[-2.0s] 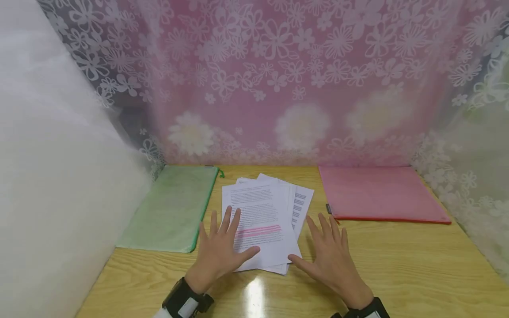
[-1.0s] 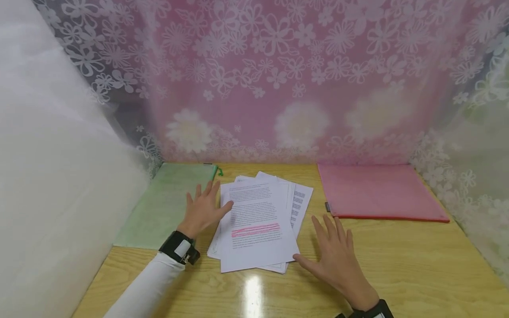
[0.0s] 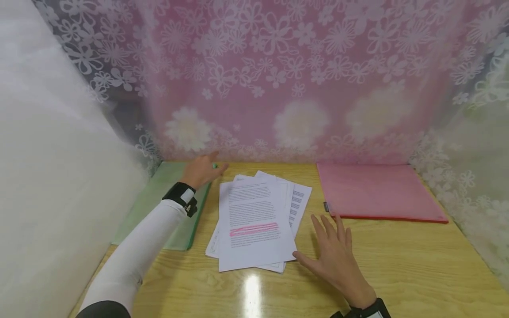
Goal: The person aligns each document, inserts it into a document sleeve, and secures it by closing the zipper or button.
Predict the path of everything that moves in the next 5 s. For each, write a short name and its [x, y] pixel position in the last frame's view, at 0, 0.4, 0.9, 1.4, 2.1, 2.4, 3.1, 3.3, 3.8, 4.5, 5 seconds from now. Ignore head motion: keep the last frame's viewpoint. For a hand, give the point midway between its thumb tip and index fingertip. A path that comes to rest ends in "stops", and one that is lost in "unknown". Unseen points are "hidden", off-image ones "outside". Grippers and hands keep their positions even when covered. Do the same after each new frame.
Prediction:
green mesh zipper pouch: [167, 202] [167, 202] [167, 202] [169, 205] [165, 212] [163, 216] [163, 224] [163, 229] [173, 237] [194, 245] [210, 249]
left hand: [227, 157] [220, 155] [217, 162] [221, 169] [217, 174] [216, 175] [217, 180] [218, 181] [224, 183] [236, 177] [248, 179]
right hand: [306, 235] [309, 235] [315, 239] [318, 242] [314, 246] [315, 246] [313, 245] [312, 244] [312, 245] [307, 239] [305, 213]

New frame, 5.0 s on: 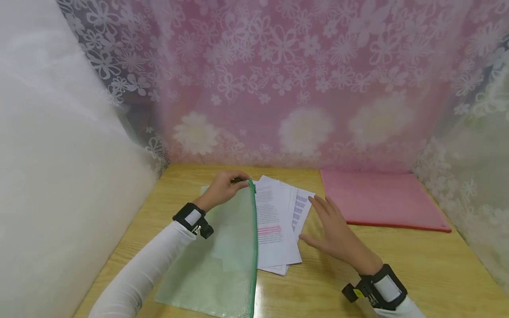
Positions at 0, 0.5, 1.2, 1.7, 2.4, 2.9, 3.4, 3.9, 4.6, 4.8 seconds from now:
green mesh zipper pouch: [217, 246] [225, 246] [228, 246] [226, 247] [228, 246] [227, 246] [227, 244] stops
left hand: [254, 182] [262, 185] [264, 188] [266, 188] [266, 185] [264, 183] [262, 181] [263, 179] stops
right hand: [308, 216] [287, 191] [265, 190] [268, 190] [270, 192] [270, 195] [269, 198] [269, 199] [271, 202] [272, 203]

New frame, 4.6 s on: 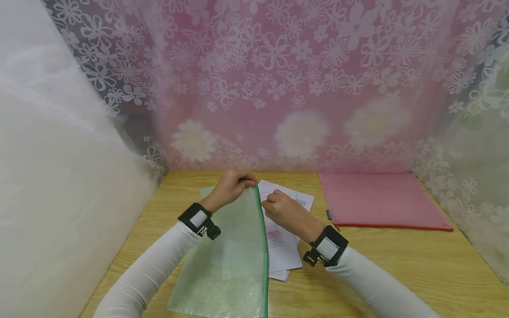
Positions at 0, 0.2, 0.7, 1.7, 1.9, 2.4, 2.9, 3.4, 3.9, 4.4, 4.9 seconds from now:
right hand: [268, 207] [268, 209] [268, 214] [267, 217] [267, 218] [268, 224] [267, 228] [267, 234] [268, 238] [269, 242] [268, 249]

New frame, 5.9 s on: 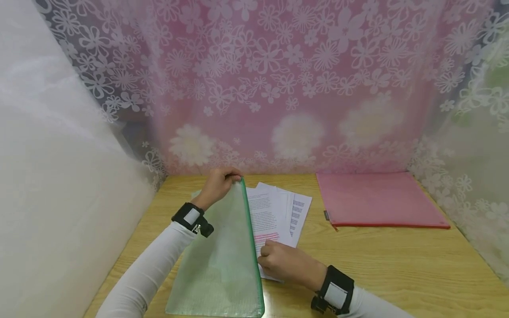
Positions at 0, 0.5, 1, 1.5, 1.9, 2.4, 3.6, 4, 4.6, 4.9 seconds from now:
right hand: [262, 265] [264, 271] [266, 278] [268, 286] [271, 293] [272, 298] [274, 295] [272, 258] [272, 219] [271, 212]

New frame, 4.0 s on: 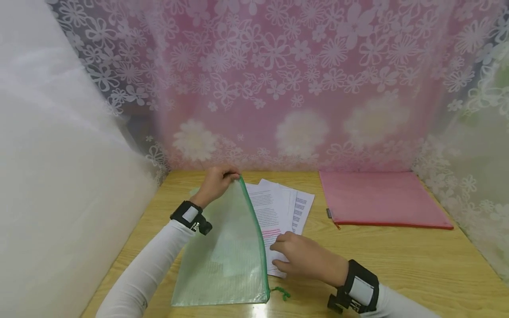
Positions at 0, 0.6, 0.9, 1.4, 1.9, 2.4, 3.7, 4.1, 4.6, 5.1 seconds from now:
left hand: [244, 175] [244, 176] [244, 176] [244, 175] [242, 175] [243, 176] [254, 215] [257, 216] [253, 218] [243, 215]
right hand: [275, 255] [275, 216] [274, 209] [264, 221] [260, 225] [260, 226] [260, 219] [258, 220] [256, 222] [259, 219]

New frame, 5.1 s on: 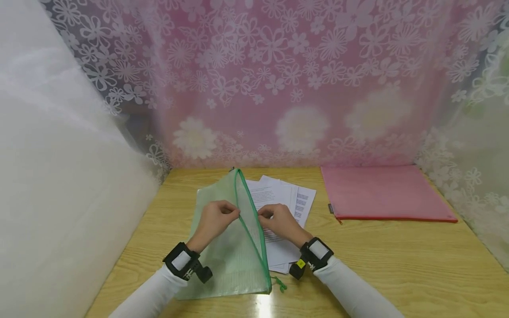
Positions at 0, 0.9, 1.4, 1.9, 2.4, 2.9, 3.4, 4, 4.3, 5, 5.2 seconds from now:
green mesh zipper pouch: [227, 236] [232, 226] [226, 228] [213, 229] [205, 229] [197, 231] stops
left hand: [243, 212] [232, 203] [232, 200] [221, 197] [210, 197] [203, 198] stops
right hand: [260, 216] [272, 209] [264, 208] [269, 197] [298, 185] [304, 198] [302, 202] [290, 197] [291, 201] [290, 208] [289, 207]

